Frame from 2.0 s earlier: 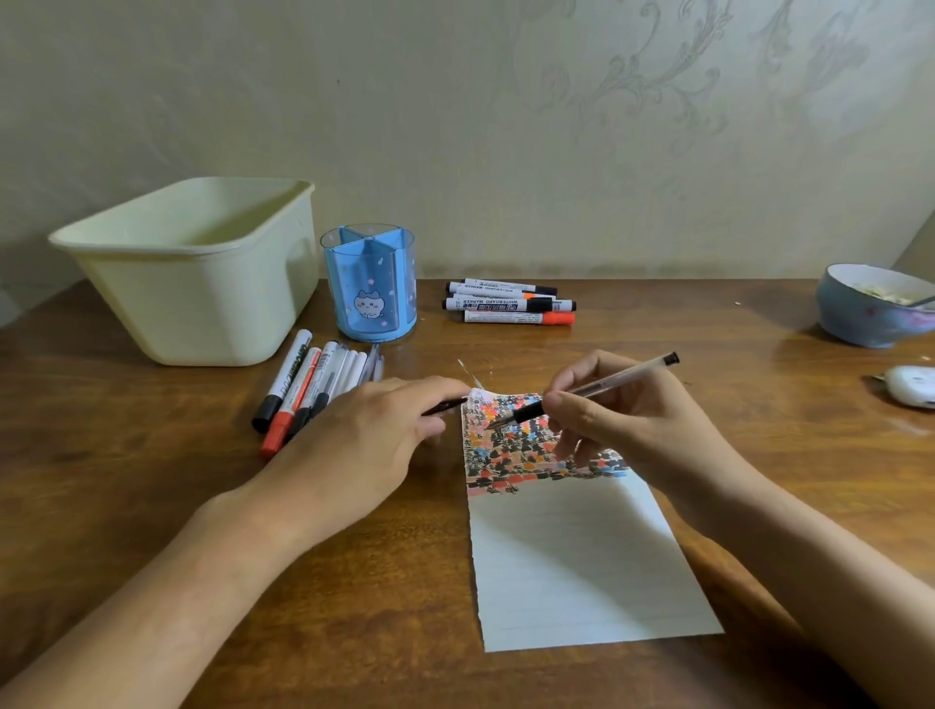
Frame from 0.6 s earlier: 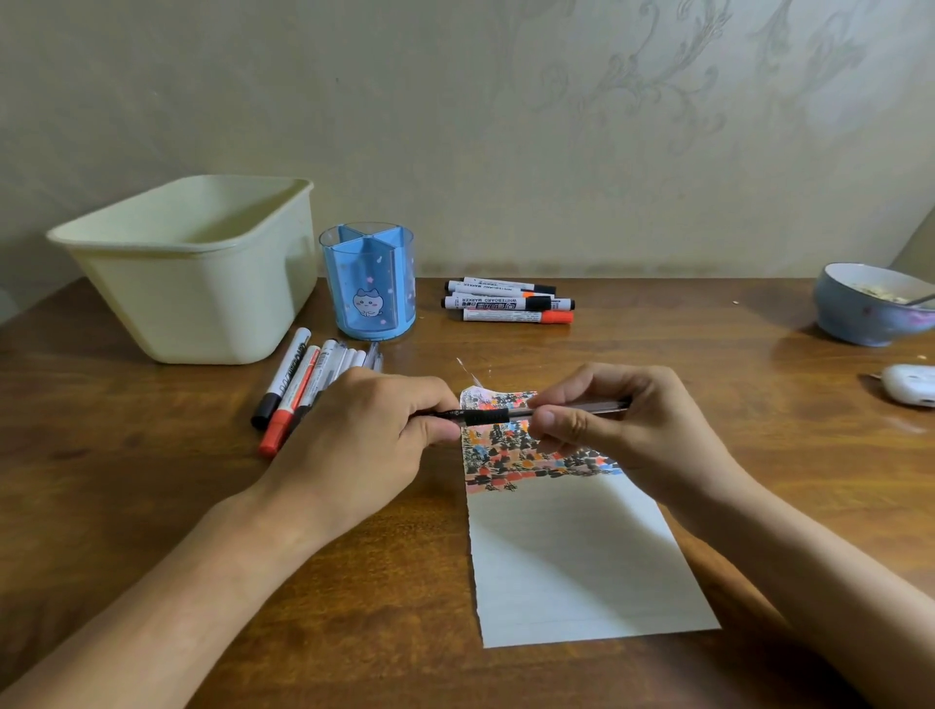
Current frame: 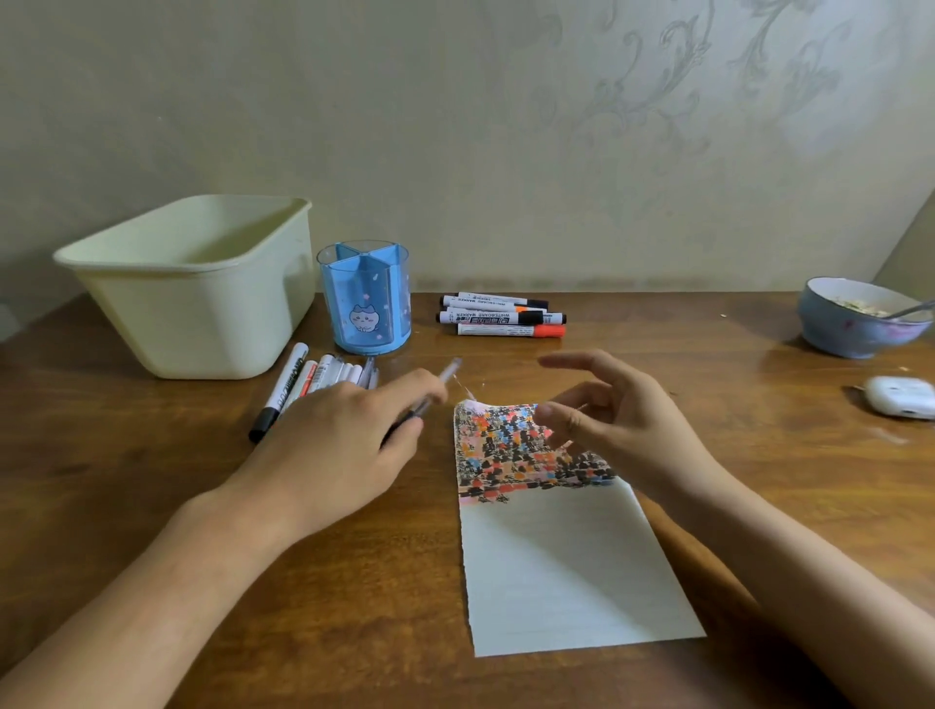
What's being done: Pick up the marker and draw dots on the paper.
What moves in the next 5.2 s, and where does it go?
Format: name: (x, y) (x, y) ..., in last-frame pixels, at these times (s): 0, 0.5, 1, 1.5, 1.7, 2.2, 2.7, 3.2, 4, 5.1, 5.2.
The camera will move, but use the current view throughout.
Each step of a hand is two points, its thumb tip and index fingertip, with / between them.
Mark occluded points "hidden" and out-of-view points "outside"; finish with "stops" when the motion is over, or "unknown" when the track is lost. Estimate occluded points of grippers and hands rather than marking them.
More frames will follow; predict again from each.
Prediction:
clear gel pen with black grip: (424, 401) (365, 419) (370, 397) stops
white marker with black ends: (497, 317) (497, 317) (497, 317) (497, 317) (497, 317) (483, 317) (519, 330) (578, 361) (571, 434) (610, 417) (606, 418)
left hand: (429, 412)/(455, 393) (350, 384)/(355, 399) (411, 413)/(413, 388) (493, 551)/(489, 434) (487, 552)/(485, 435) (487, 552)/(481, 431) (485, 551)/(485, 435) (487, 534)/(482, 420) (506, 473)/(503, 457) (503, 499)/(500, 437) (503, 550)/(499, 423)
right hand: (540, 413)/(539, 363) (550, 411)/(532, 411) (555, 408)/(538, 407) (566, 377)/(555, 358) (540, 335)/(534, 312) (511, 320)/(510, 303) (541, 348)/(542, 344) (568, 400)/(571, 407) (524, 436)/(522, 446) (562, 440)/(547, 429) (552, 445)/(544, 436)

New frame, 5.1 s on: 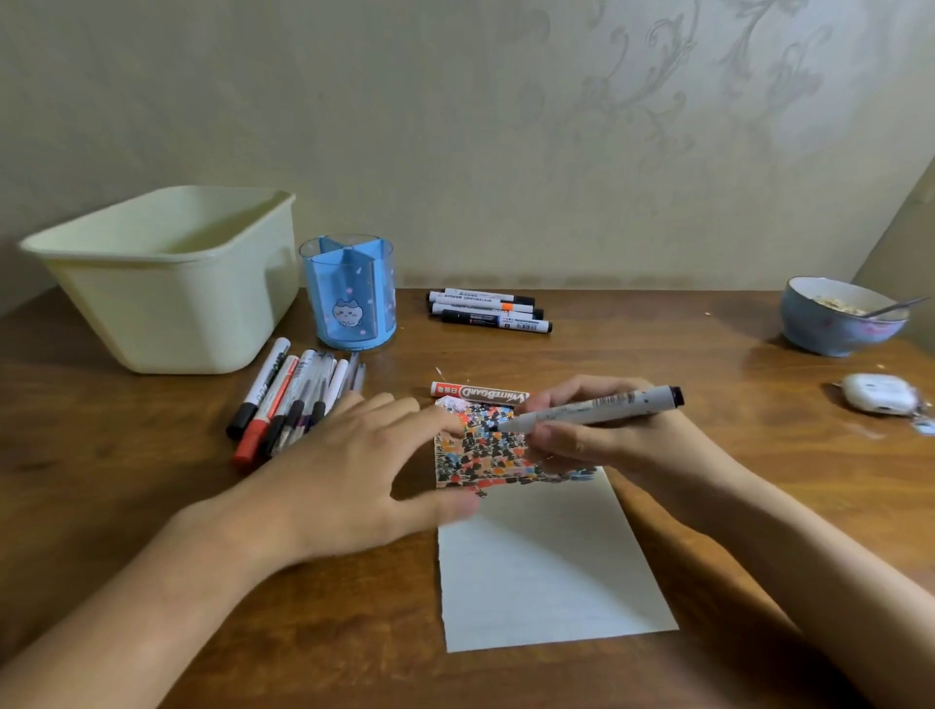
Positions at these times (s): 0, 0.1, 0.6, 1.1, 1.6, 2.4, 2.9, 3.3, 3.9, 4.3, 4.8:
white marker with black ends: (592, 411) (589, 413) (568, 423) (566, 426) (561, 430) (561, 430) (562, 430) (566, 425) (573, 407) (565, 404) (555, 401)
left hand: (484, 494)/(483, 432) (484, 545)/(482, 419) (497, 559)/(480, 429) (497, 558)/(479, 430) (497, 562)/(480, 432) (497, 562)/(480, 432) (497, 561)/(482, 433) (501, 556)/(483, 427) (417, 417)/(442, 404) (442, 442)/(462, 408) (450, 439)/(463, 408)
right hand: (544, 434)/(530, 424) (535, 440)/(527, 432) (517, 459)/(523, 453) (514, 460)/(522, 458) (511, 467)/(519, 460) (510, 468)/(520, 462) (512, 468)/(522, 462) (513, 464)/(520, 458) (521, 437)/(533, 425) (547, 400)/(543, 405) (551, 392)/(536, 399)

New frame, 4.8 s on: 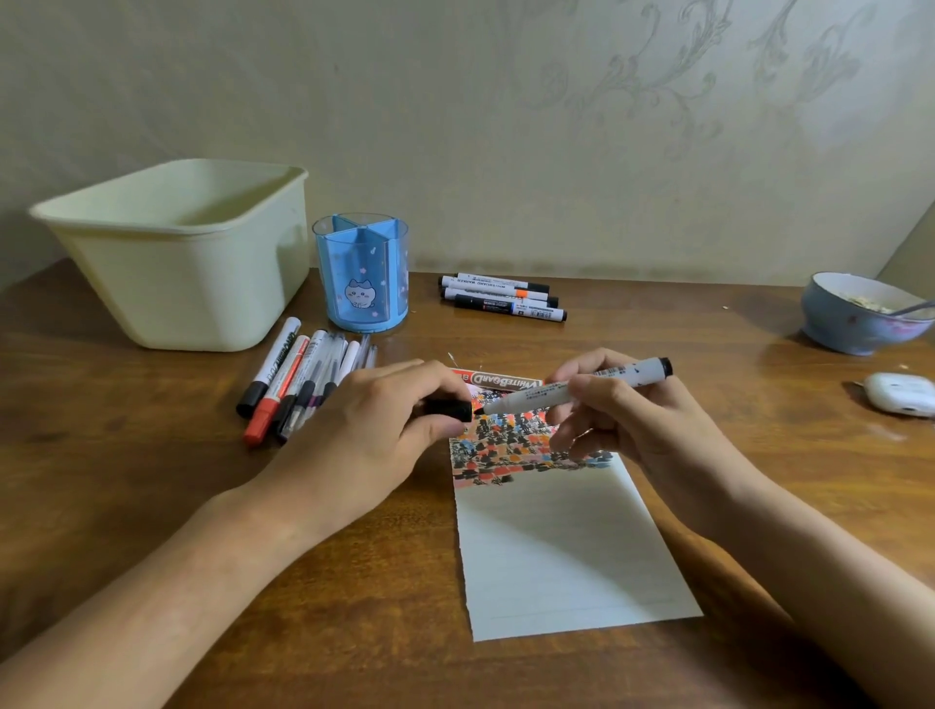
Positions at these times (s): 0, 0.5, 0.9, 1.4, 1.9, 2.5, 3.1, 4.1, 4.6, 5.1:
white marker with black ends: (577, 389) (543, 411) (537, 413) (532, 410) (440, 357) (311, 361) hidden (305, 370) stops
red whiteboard marker: (504, 380) (504, 380) (504, 380) (504, 380) (504, 380) (504, 380) (523, 377) (570, 372) (578, 408) (586, 425)
left hand: (465, 425)/(479, 394) (475, 422)/(480, 396) (477, 425)/(465, 410) (487, 433)/(460, 419) (435, 389)/(489, 354) (321, 356)/(347, 338) (414, 381)/(419, 335) (496, 398)/(494, 299) (520, 444)/(509, 432) (504, 440)/(478, 476)
right hand: (573, 380)/(555, 387) (550, 430)/(548, 417) (538, 422)/(541, 419) (530, 410)/(529, 415) (573, 371)/(569, 336) (575, 392)/(561, 362) (572, 383)/(563, 373) (536, 405)/(539, 418) (539, 393)/(524, 420) (533, 401)/(521, 433)

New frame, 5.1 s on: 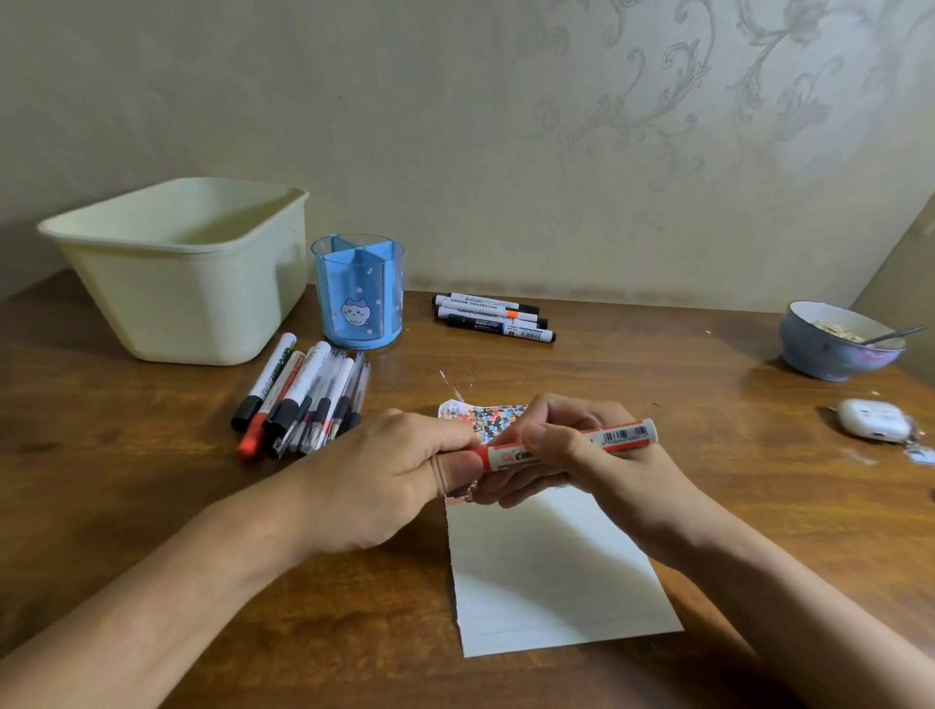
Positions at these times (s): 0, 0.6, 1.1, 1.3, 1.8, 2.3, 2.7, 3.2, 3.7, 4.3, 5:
red whiteboard marker: (562, 446) (547, 440) (534, 433) (549, 432) (567, 423) (555, 437) stops
left hand: (490, 457)/(464, 492) (498, 454)/(483, 484) (530, 458)/(457, 468) (537, 469)/(434, 476) (488, 544)/(483, 426) (481, 560)/(467, 434) stops
right hand: (517, 421)/(506, 451) (530, 420)/(497, 446) (523, 420)/(475, 469) (532, 425)/(488, 465) (537, 444)/(528, 441) (519, 457)/(522, 456) stops

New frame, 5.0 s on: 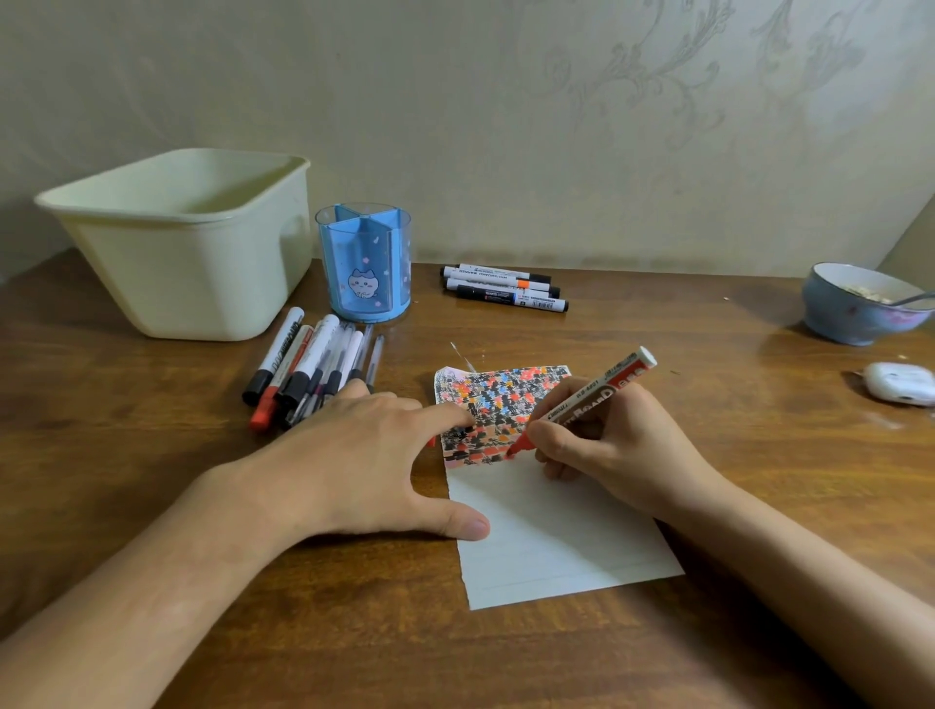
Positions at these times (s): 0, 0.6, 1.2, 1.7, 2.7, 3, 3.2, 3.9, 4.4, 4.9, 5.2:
red whiteboard marker: (583, 402) (586, 399) (602, 376) (591, 376) (525, 397) (523, 395) (525, 395) (530, 397) (492, 401) (293, 305) (283, 348)
left hand: (499, 530)/(483, 409) (502, 529)/(483, 406) (502, 531)/(485, 398) (454, 397)/(483, 373) (472, 417)/(483, 386) (481, 408)/(491, 369) (479, 412)/(486, 379) (489, 417)/(496, 380) (478, 425)/(491, 379) (304, 319)/(302, 325) (297, 337)/(309, 318)
right hand: (536, 426)/(539, 430) (536, 424)/(544, 434) (548, 398)/(563, 389) (573, 366)/(578, 377) (548, 399)/(535, 387) (547, 413)/(526, 384) (553, 408)/(526, 385) (553, 400)/(525, 384) (516, 401)/(496, 358) (526, 390)/(517, 332) (492, 372)/(482, 326)

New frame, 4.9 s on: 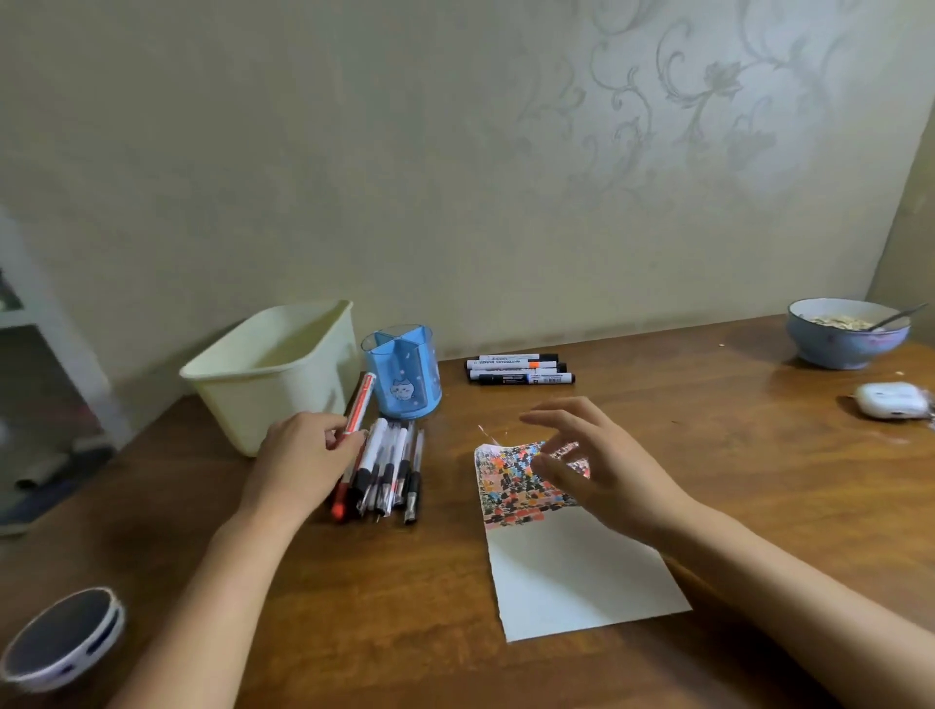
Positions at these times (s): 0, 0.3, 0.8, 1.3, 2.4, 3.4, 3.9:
red whiteboard marker: (352, 418) (347, 452) (351, 451) stops
marker with black and white barrel: (526, 379) (526, 379) (526, 379) (526, 384) (523, 444) (572, 462) (607, 428)
left hand: (361, 427)/(360, 432) (357, 441)/(364, 425) (398, 434)/(402, 416) (443, 472)/(452, 451) (490, 469)/(494, 446) (519, 494)/(518, 508) (468, 455)/(485, 465)
right hand: (532, 458)/(519, 413) (505, 447)/(493, 412) (551, 399)/(541, 371) (558, 385)/(557, 370) (539, 400)/(538, 417) (538, 449)/(538, 478) (573, 416)/(560, 443)

